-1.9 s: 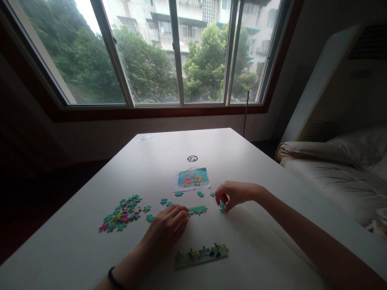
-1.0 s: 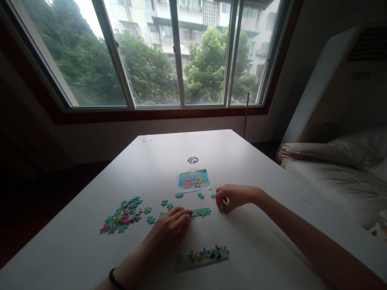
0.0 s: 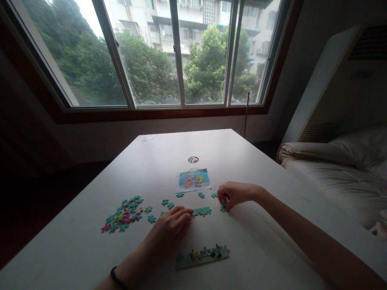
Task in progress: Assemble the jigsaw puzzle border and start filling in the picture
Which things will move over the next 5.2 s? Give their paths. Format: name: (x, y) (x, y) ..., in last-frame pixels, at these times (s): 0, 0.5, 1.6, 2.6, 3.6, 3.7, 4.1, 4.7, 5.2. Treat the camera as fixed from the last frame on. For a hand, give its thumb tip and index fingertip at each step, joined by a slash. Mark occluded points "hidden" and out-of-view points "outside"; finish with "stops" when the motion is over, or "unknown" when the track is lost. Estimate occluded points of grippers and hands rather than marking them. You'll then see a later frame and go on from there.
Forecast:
teal-green jigsaw edge piece: (223, 209) (224, 210) (213, 208) (179, 218) (180, 216) (180, 217) (179, 216) (179, 218) (180, 219)
left hand: (188, 221)/(193, 224) (188, 221)/(192, 224) (188, 223)/(197, 220) (164, 212)/(174, 211) (181, 223)/(182, 216) (182, 221)/(182, 217) (177, 225)/(182, 216) (177, 223)/(180, 217) (159, 205)/(162, 207)
right hand: (228, 213)/(224, 205) (227, 215)/(224, 210) (214, 210)/(212, 209) (182, 203)/(179, 203) (206, 210)/(203, 209) (205, 211)/(202, 210) (204, 211)/(201, 209) (205, 208)/(201, 208) (205, 204)/(203, 205)

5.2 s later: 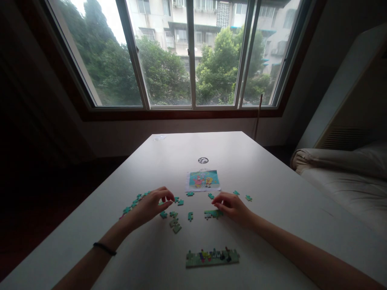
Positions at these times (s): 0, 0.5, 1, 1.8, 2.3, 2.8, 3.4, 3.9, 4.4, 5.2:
light green jigsaw piece: (161, 204) (161, 204) (160, 205) (197, 212) (199, 207) (198, 206) (206, 211) (209, 213) (208, 216) (205, 214)
left hand: (172, 201)/(173, 203) (153, 203)/(157, 202) (157, 205)/(162, 204) (195, 209)/(195, 209) (195, 211)/(200, 203) (197, 209)/(201, 210) (206, 209)/(204, 210) (209, 216)/(207, 214) (206, 219)/(210, 216) (200, 217)/(204, 216)
right hand: (216, 205)/(213, 206) (227, 192)/(223, 192) (227, 191)/(223, 192) (221, 201)/(217, 201) (219, 207)/(215, 209) (219, 208)/(214, 210) (212, 212)/(211, 212) (212, 213)/(214, 216) (211, 214)/(213, 217) (215, 211)/(212, 206)

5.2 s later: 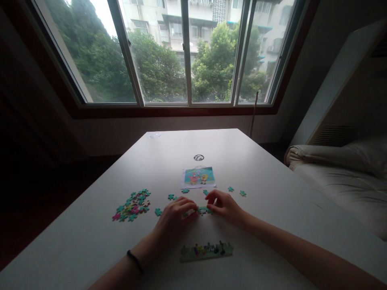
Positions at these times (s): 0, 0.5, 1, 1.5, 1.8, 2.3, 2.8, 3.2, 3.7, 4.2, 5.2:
left hand: (195, 213)/(198, 212) (196, 213)/(200, 214) (197, 213)/(202, 214) (198, 213)/(206, 213) (195, 210)/(203, 207) (176, 198)/(181, 196) (178, 215)/(184, 210) stops
right hand: (209, 207)/(206, 202) (211, 213)/(206, 208) (212, 212)/(206, 208) (211, 210)/(206, 207) (212, 209)/(207, 206) (233, 183)/(233, 179) (246, 196)/(241, 191) (246, 196)/(244, 193) (245, 197)/(243, 193) (245, 193)/(242, 191) (245, 198)/(245, 192)

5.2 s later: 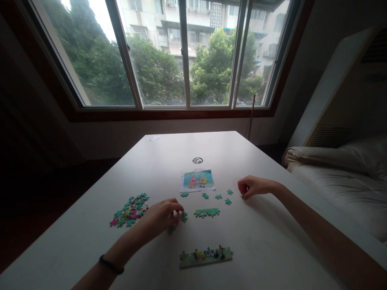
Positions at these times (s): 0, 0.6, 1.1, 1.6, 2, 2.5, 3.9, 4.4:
teal jigsaw piece: (243, 195) (206, 201) (191, 212) (189, 214) stops
right hand: (245, 201)/(244, 195) (206, 201)/(206, 199) (192, 210)/(189, 209) (190, 214)/(188, 213) (191, 213)/(189, 212) (190, 215)/(188, 213) (191, 201)/(191, 203) (189, 198)/(191, 200)

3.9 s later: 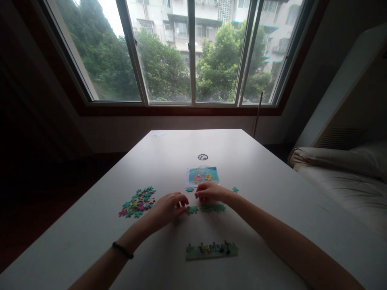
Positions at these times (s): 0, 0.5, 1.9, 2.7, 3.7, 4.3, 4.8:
green jigsaw piece: hidden hidden (172, 210) (171, 210) (191, 200) (199, 207) (197, 209)
left hand: (185, 208)/(188, 208) (186, 209)/(192, 211) (166, 193)/(175, 194) (170, 210)/(172, 209) (193, 203)/(188, 203) (190, 213)/(194, 208) (190, 211)/(194, 211)
right hand: (196, 196)/(197, 198) (195, 193)/(197, 195) (233, 174)/(233, 177) (233, 175)/(233, 177) (191, 199)/(193, 199) (200, 203)/(199, 204) (198, 204)/(197, 204)

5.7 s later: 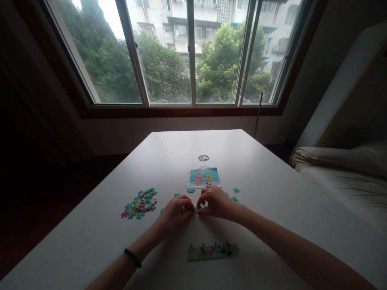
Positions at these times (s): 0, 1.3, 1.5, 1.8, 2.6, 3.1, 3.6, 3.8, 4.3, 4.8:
green jigsaw piece: (197, 210) (202, 211) stops
left hand: (191, 211)/(195, 215) (195, 212)/(201, 212) (195, 211)/(202, 212) (196, 211)/(203, 212) (199, 215)/(205, 216) (195, 212)/(202, 202) (196, 212)/(202, 209) (196, 211)/(202, 209) (198, 214)/(207, 213) (199, 216)/(205, 214)
right hand: (200, 214)/(198, 209) (212, 213)/(208, 210) (212, 211)/(207, 211) (213, 211)/(210, 209) (213, 214)/(210, 208) (214, 212)/(211, 210) (213, 212)/(209, 210) (213, 212)/(209, 210) (212, 207)/(209, 204) (218, 201)/(216, 202)

